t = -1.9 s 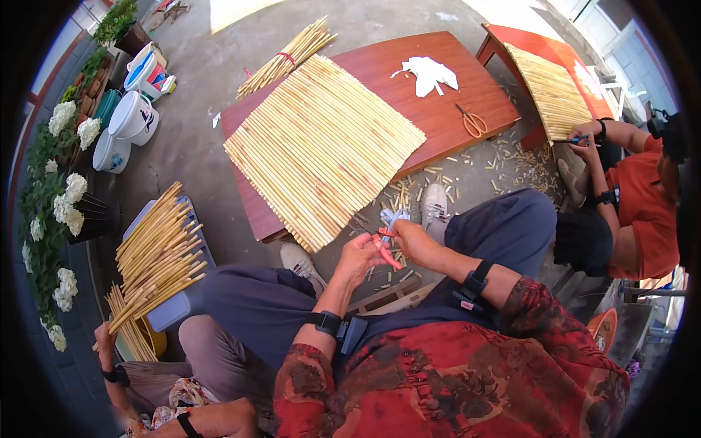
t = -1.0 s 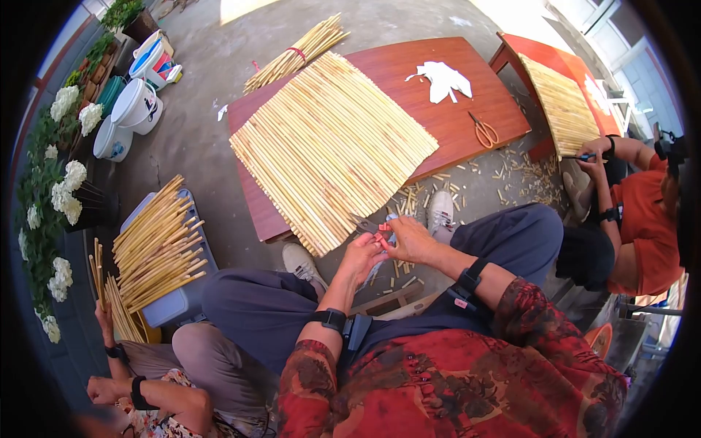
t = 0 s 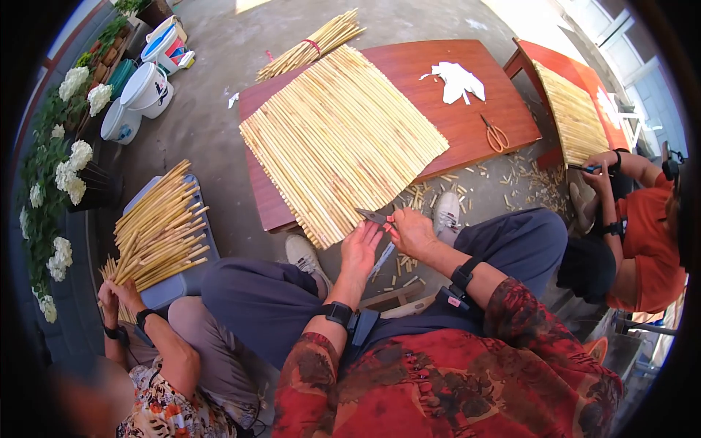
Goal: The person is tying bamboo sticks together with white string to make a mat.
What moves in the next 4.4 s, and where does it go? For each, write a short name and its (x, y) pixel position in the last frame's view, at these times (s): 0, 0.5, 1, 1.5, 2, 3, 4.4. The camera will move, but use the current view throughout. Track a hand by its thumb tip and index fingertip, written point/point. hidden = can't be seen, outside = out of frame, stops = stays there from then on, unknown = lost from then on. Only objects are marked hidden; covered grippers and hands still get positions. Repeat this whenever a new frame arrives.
bamboo stick mat: (342, 142) (336, 142) (329, 151) (336, 142) (342, 142) (342, 142) (336, 146)
red-handled pliers: (381, 221) (371, 219) (362, 230) (368, 181) (416, 185) (464, 134) (468, 146)
white string with needle: hidden hidden hidden (336, 145) (366, 190) (373, 181) (379, 181)
left hand: (363, 222)/(369, 218) (345, 213)/(356, 213) (335, 219)/(345, 214) (338, 214)/(346, 212) (361, 227)/(366, 228) (333, 224)/(333, 218) (346, 215)/(346, 214)
right hand: (393, 234)/(399, 221) (384, 237)/(391, 222) (376, 242)/(382, 225) (383, 201)/(391, 185) (427, 198)/(427, 190) (454, 141)/(459, 130) (469, 86)/(474, 92)

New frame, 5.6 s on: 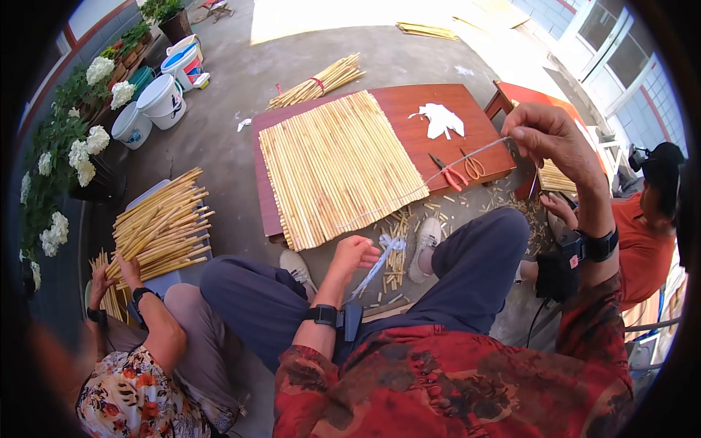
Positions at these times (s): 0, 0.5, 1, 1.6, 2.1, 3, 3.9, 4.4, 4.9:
bamboo stick mat: (338, 168) (338, 168) (338, 168) (338, 168) (338, 168) (328, 161) (338, 151) (346, 145) (324, 149)
white string with needle: (444, 171) (431, 187) (395, 170) (395, 173) (366, 169) (330, 205) (401, 163) (427, 182) hidden
left hand: (376, 240)/(373, 231) (369, 242)/(372, 240) (280, 205)/(284, 203) (301, 199)/(305, 196) (362, 166)/(366, 161) (336, 227)/(336, 221) (341, 235)/(348, 234) (321, 232)/(327, 230) (329, 232)/(323, 224)
right hand: (501, 152)/(496, 156) (495, 140)/(493, 138) (509, 152)/(512, 151) (490, 141)/(492, 140) (342, 212)/(340, 210) (337, 203)/(332, 216) (432, 124)/(426, 130) (455, 159)/(461, 158) (385, 141)/(389, 142)

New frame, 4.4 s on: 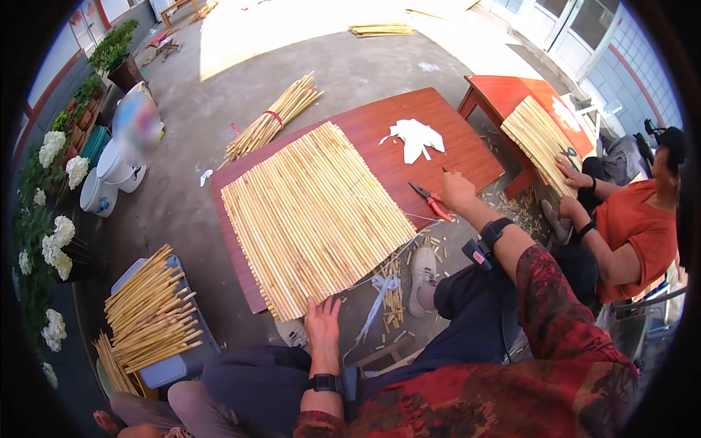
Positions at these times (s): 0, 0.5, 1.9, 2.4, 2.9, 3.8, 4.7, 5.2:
bamboo stick mat: (314, 217) (291, 221) (304, 221) (298, 225) (291, 238) (275, 260) (345, 281) (341, 278)
white string with needle: (413, 219) hidden hidden hidden (423, 200) (509, 215) (320, 348) (320, 346)
left hand: (309, 300)/(315, 293) (318, 300)/(309, 290) (322, 301)/(317, 291) (325, 297)/(314, 286) (302, 297)/(287, 283) (270, 305)/(255, 290) (304, 356)/(283, 336) (303, 356)/(279, 336)
right hand: (441, 189)/(448, 186) (359, 181)/(364, 179) (391, 199)/(392, 197) (374, 197)/(376, 193) (454, 76)/(449, 83) (666, 145)/(661, 137) (336, 349)/(323, 343) (342, 346)/(323, 342)

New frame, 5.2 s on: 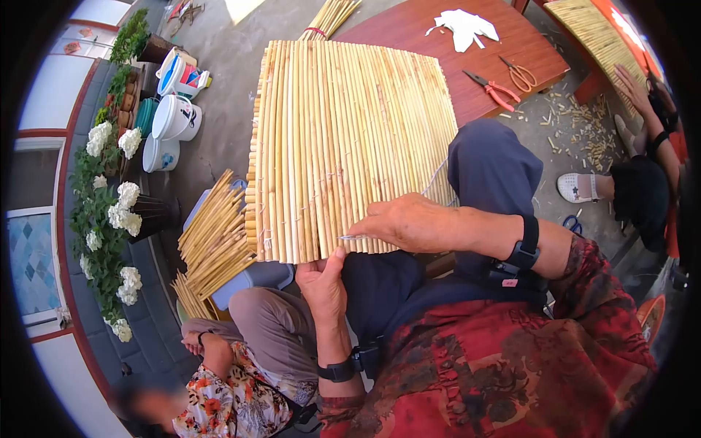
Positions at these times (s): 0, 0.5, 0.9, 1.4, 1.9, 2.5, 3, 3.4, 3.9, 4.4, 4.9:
bamboo stick mat: (348, 148) (348, 146) (347, 146) (350, 129) (413, 124) (400, 117) (398, 114) (402, 116) (411, 112) (338, 113) (347, 103)
white string with needle: (352, 237) (351, 237) (350, 238) (365, 238) hidden hidden hidden hidden hidden (365, 215) (381, 201)
left hand: (337, 249)/(316, 229) (340, 251)/(319, 231) (342, 250)/(322, 231) (363, 250)/(347, 228) (422, 241)/(397, 201) (423, 228)/(381, 182) (423, 227)/(381, 180) (421, 224)/(380, 178) (418, 218)/(382, 175) (382, 219)/(371, 202) (380, 218)/(371, 204)
right hand: (376, 238)/(356, 233) (380, 237)/(359, 232) (383, 232)/(365, 231) (412, 240)/(390, 234) (464, 230)/(444, 219) (466, 219)/(444, 211) (459, 217)/(436, 208) (449, 212)/(428, 195) (441, 207)/(425, 201) (399, 211)/(393, 201) (428, 195)/(428, 182)

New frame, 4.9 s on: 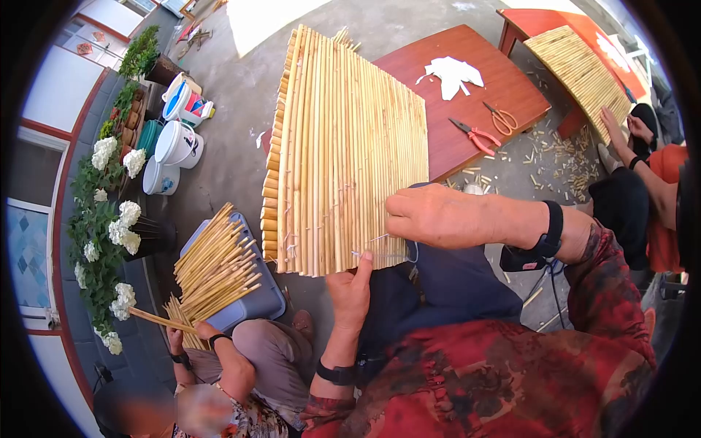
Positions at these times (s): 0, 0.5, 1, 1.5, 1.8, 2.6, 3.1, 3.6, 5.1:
bamboo stick mat: (346, 155) (348, 164) (344, 166) (342, 168) (343, 166) (363, 152) (412, 166) (410, 154) (407, 160)
white string with needle: (372, 241) (371, 249) (370, 254) (368, 256) (368, 255) (387, 250) hidden hidden hidden
left hand: (371, 255)/(364, 243) (344, 273)/(334, 256) (341, 275)/(331, 259) (342, 275)/(333, 260) (344, 275)/(335, 260) (384, 268)/(368, 248) (411, 260)/(379, 230) (420, 258)/(385, 222) (396, 259)/(380, 220)
right hand: (411, 236)/(411, 226) (391, 248)/(395, 239) (389, 257)/(391, 251) (395, 257)/(391, 251) (393, 259)/(391, 253) (418, 252)/(411, 244) (449, 251)/(433, 238) (453, 240)/(430, 229) (441, 239)/(423, 228)

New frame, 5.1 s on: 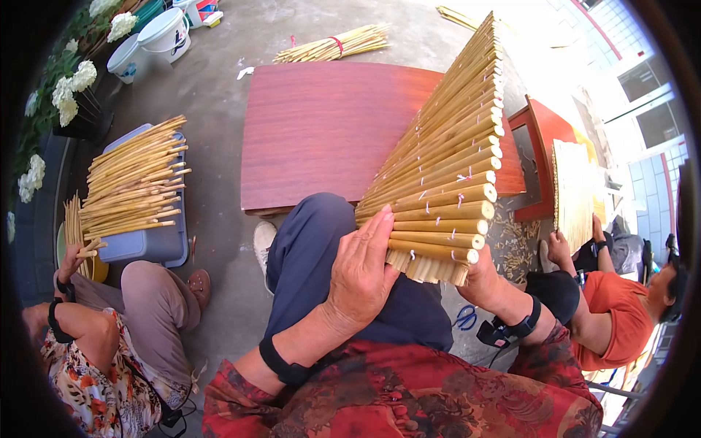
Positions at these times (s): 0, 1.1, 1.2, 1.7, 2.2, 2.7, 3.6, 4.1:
bamboo stick mat: (444, 170) (446, 167) (445, 167) (444, 160) (438, 163) (444, 159) (461, 159) (365, 146)
white string with needle: hidden hidden hidden hidden (372, 232) (377, 228) (427, 218) (349, 232)
left hand: (375, 262)/(390, 214) (385, 262)/(386, 212) (387, 263)/(388, 213) (392, 259)/(391, 212) (392, 257)/(391, 210) (393, 253)/(394, 206) (409, 239)/(439, 205) (317, 227)/(316, 199)
right hand: (433, 260)/(424, 242) (426, 260)/(415, 239) (424, 262)/(409, 241) (427, 251)/(408, 238) (424, 242)/(407, 238) (419, 245)/(404, 235) (555, 183)/(534, 164) (426, 186)/(416, 176)

